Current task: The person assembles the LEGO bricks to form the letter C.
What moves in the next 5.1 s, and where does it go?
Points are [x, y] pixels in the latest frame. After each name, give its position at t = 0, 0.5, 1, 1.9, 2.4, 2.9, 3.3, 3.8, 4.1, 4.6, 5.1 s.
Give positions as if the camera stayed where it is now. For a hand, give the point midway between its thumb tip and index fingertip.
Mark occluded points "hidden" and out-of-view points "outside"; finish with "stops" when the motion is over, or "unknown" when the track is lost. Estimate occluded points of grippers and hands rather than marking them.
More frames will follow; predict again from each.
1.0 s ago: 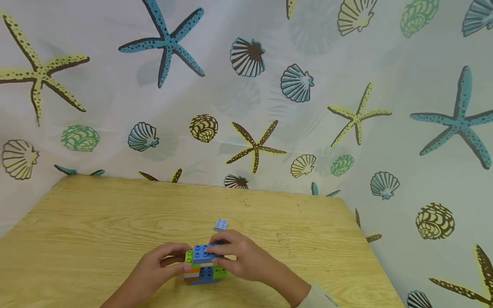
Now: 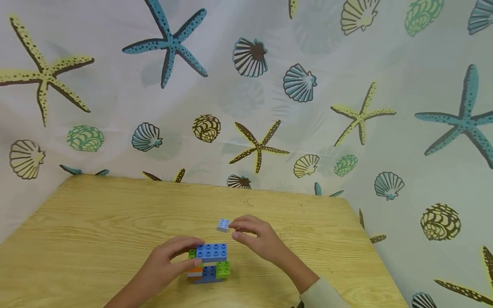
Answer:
small light blue LEGO brick: [223, 225] [224, 225] [223, 225] [235, 237] [235, 254] [231, 260] stops
right hand: [219, 223] [215, 217] [212, 219] [223, 229] [222, 243] [221, 250] stops

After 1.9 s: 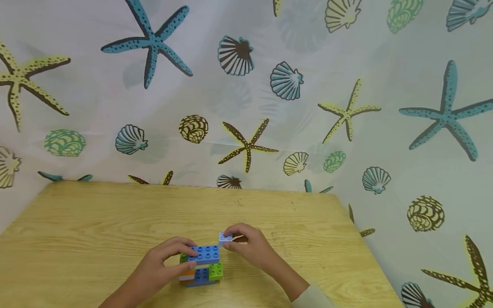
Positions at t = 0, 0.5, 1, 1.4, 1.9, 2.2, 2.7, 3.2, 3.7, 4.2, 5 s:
long blue LEGO brick: [204, 254] [204, 254] [204, 255] [204, 255] [204, 255] [204, 255] [205, 255] [205, 255] [204, 255] [208, 252] [222, 238]
small light blue LEGO brick: [226, 239] [226, 256] [221, 262] [220, 260] [221, 261] [222, 260] [222, 260] [223, 259] [223, 258] [224, 259] [233, 246]
multicolored LEGO assembly: [198, 274] [198, 274] [198, 274] [198, 274] [198, 274] [197, 275] [198, 274] [198, 274] [198, 274] [202, 273] [216, 267]
left hand: [191, 248] [190, 249] [190, 247] [190, 248] [190, 248] [191, 248] [191, 249] [192, 247] [180, 249] [183, 248] [198, 234]
right hand: [213, 231] [213, 245] [212, 252] [210, 252] [210, 251] [210, 251] [211, 250] [210, 251] [211, 250] [214, 247] [223, 232]

